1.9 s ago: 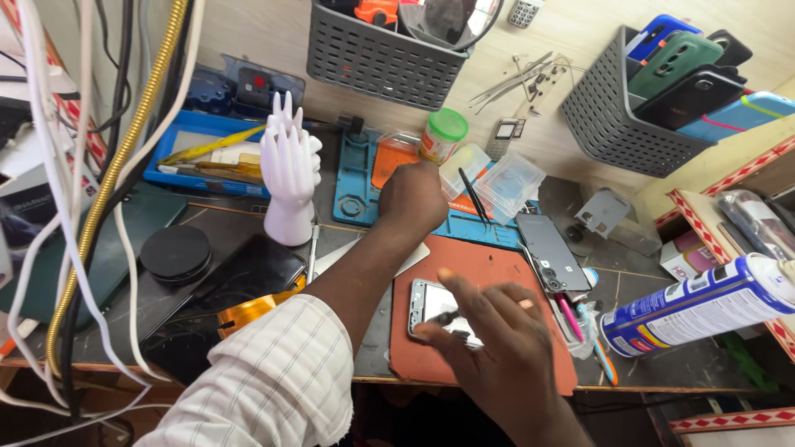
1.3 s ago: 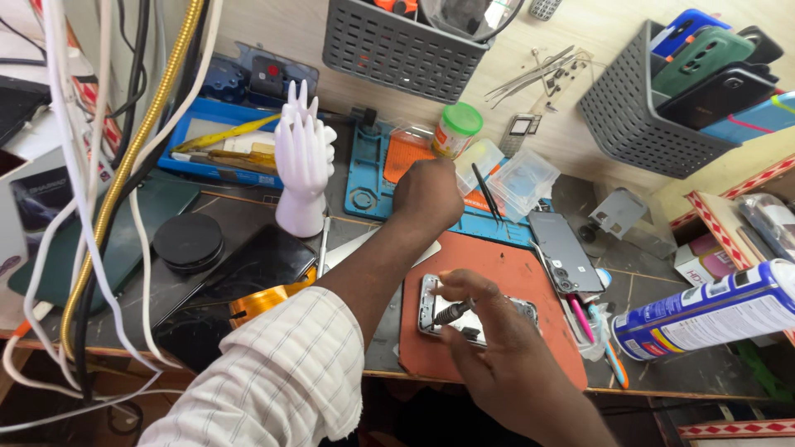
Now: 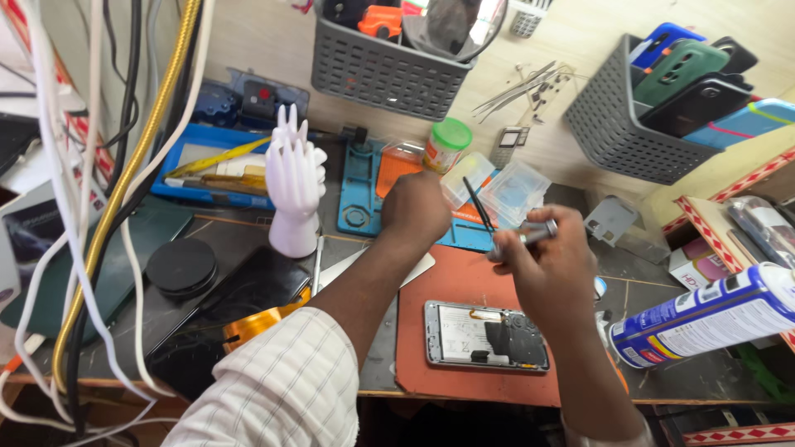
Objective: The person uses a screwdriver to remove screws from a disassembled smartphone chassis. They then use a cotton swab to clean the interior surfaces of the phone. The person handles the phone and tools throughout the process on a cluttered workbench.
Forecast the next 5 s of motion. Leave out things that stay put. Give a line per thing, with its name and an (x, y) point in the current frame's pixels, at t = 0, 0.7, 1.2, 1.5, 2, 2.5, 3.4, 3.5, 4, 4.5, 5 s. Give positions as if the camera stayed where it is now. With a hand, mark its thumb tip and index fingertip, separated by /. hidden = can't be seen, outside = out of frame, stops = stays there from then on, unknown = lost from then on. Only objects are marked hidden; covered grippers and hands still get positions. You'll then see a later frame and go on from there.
silver precision screwdriver: (522, 240) (505, 214) (530, 215) (529, 218) (531, 218) (526, 220) (530, 218) (565, 221) (599, 325) (586, 319) (583, 330)
left hand: (438, 201)/(432, 193) (439, 209)/(448, 196) (479, 220)/(472, 211) (482, 227)/(475, 215) (480, 225)/(477, 216) (481, 229)/(476, 218) (502, 241)/(480, 219) (509, 231)/(477, 216) (507, 205)/(466, 226) (507, 208)/(468, 228) (458, 193)/(446, 200)
right hand: (505, 234)/(529, 220) (510, 211)/(521, 203) (537, 209)/(545, 204) (536, 214)/(546, 204) (534, 214)/(547, 204) (530, 215)/(542, 206) (535, 213)/(549, 197) (562, 218)/(589, 197) (595, 330)/(616, 297) (584, 324)/(600, 295) (560, 326)/(574, 292)

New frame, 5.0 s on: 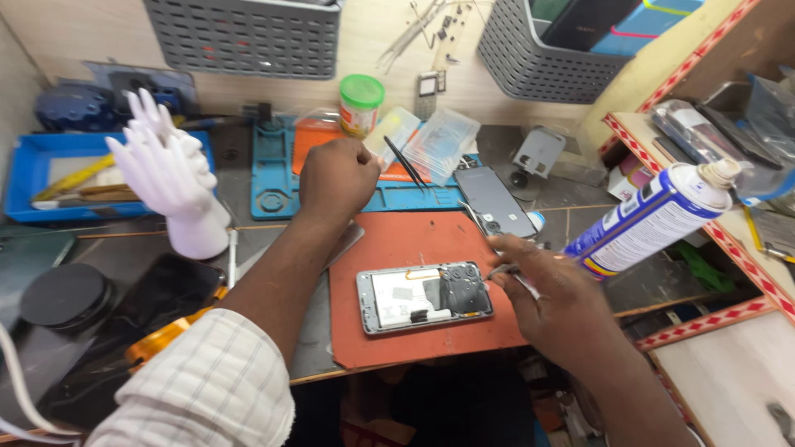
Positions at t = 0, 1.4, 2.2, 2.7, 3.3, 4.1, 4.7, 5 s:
silver precision screwdriver: (512, 273) (506, 212) (388, 179) (424, 163) (433, 166) (429, 171) (437, 168) (438, 166)
left hand: (376, 157)/(366, 167) (348, 166)/(353, 158) (345, 146)/(345, 144) (377, 179)/(373, 167) (389, 186)/(380, 178) (390, 183)/(381, 180) (390, 185)/(383, 179) (393, 181)/(385, 173)
right hand: (489, 274)/(499, 237) (488, 226)/(502, 203) (379, 180)/(387, 172) (424, 165)/(434, 149) (434, 166)/(447, 147) (433, 171)/(442, 149) (438, 165)/(452, 146) (440, 165)/(453, 144)

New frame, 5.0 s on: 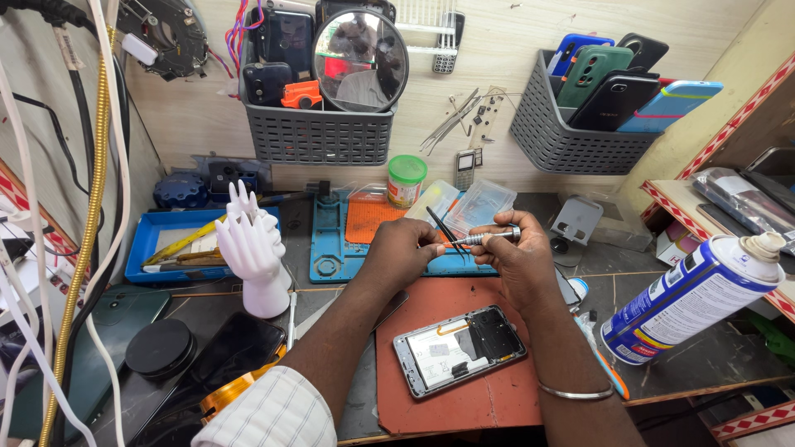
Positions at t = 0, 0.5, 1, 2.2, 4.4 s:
silver precision screwdriver: (486, 237) (486, 240) (548, 268) (493, 329) hidden
left hand: (444, 251)/(437, 244) (442, 255)/(437, 246) (450, 226)/(429, 247) (465, 250)/(434, 261) unknown
right hand: (488, 236)/(500, 218) (489, 242)/(500, 218) (542, 276)/(561, 244) (499, 340)/(500, 297) (492, 385)/(487, 336)

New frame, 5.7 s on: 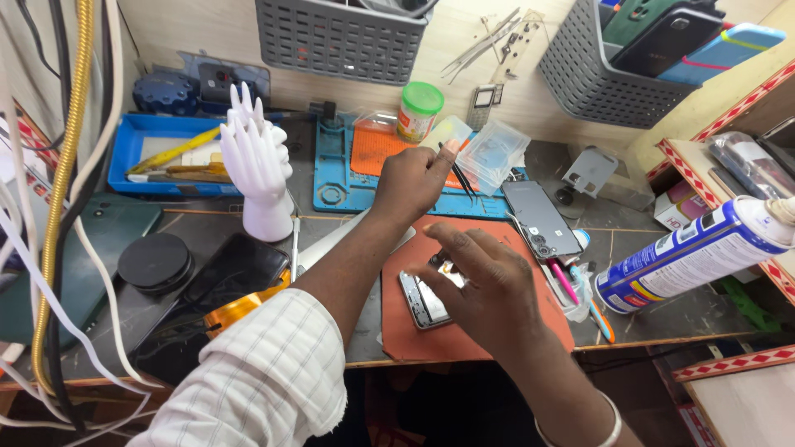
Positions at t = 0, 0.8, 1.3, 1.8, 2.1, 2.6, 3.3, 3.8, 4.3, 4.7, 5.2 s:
silver precision screwdriver: (439, 260) (467, 277) (542, 291) (622, 306) (671, 316) (544, 253) hidden hidden hidden hidden (587, 274)
opened smartphone chassis: (450, 288) (450, 288) (450, 288) (450, 288) (450, 288) (472, 298) hidden hidden (505, 281) (516, 256) (498, 225)
left hand: (455, 148)/(433, 181) (466, 156)/(439, 186) (464, 160)/(438, 187) (469, 156)/(441, 185) (484, 196)/(459, 197) (493, 320)/(475, 259) (504, 281)/(480, 239) (457, 167)/(438, 158) (531, 205)/(533, 226) (520, 218)/(518, 236) (496, 170)/(547, 226)
right hand: (412, 271)/(421, 227) (427, 285)/(437, 230) (448, 294)/(453, 241) (577, 361)/(575, 320) (642, 335)/(633, 316) (532, 263)/(539, 261) (465, 298)/(473, 289) (489, 283)/(481, 281) (558, 276)/(538, 275) (569, 281)/(535, 259) (497, 310)/(516, 254)

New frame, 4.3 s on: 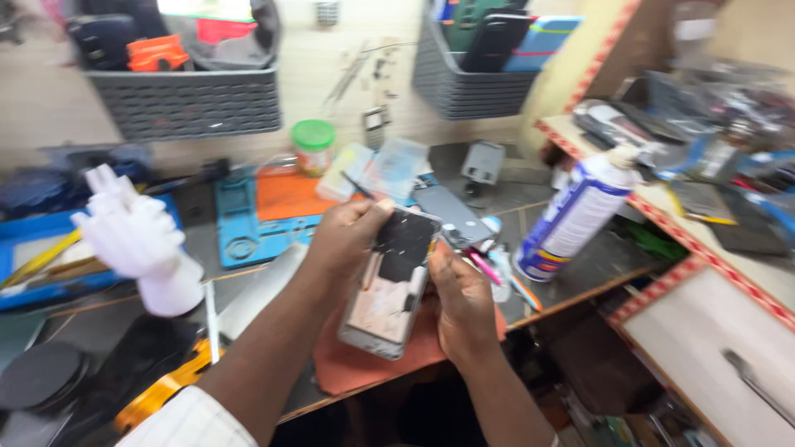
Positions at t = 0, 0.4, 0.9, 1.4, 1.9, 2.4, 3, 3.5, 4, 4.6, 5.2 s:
opened smartphone chassis: (390, 281) (385, 256) (356, 234) (383, 246) (395, 248) (383, 248) (384, 247) (366, 247) (377, 251) (366, 268) (360, 297)
left hand: (389, 205)/(400, 222) (386, 219)/(395, 235) (331, 186)/(397, 221) (366, 211)/(398, 222) (384, 247)/(398, 231) (381, 235)/(382, 236) (383, 233)/(382, 237) (384, 228)/(394, 239) (374, 227)/(385, 232) (386, 275)/(390, 246) (362, 313)/(351, 284)
right hand: (435, 260)/(420, 265) (434, 263)/(408, 252) (380, 312)/(388, 254) (388, 293)/(383, 257) (398, 281)/(398, 263) (418, 258)/(398, 249) (415, 266)/(398, 250) (364, 308)/(377, 260) (409, 278)/(403, 262) (395, 287)/(394, 279) (411, 267)/(413, 279)

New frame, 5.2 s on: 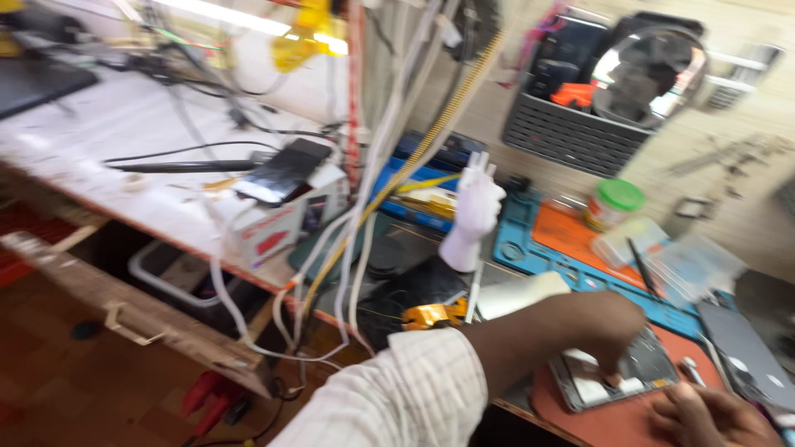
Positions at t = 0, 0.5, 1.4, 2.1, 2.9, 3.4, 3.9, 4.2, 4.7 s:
opened smartphone chassis: (614, 368) (600, 348) (600, 348) (606, 344) (610, 342) (623, 348) (620, 343) (619, 341) (629, 344)
left hand: (607, 382)/(610, 350) outside/(589, 443) outside (596, 410)/(588, 380) (598, 403)/(602, 372) (621, 397)/(608, 367) (602, 373)/(608, 357) (609, 383)/(612, 363) (621, 388)/(617, 371)
right hand: (680, 385)/(669, 399) (664, 362)/(659, 364) (624, 392)/(632, 386) (615, 374)/(622, 368) (614, 372)/(623, 366) (645, 381)/(647, 374) (548, 306)/(561, 299) (455, 293)/(491, 303) (501, 295)/(512, 302)

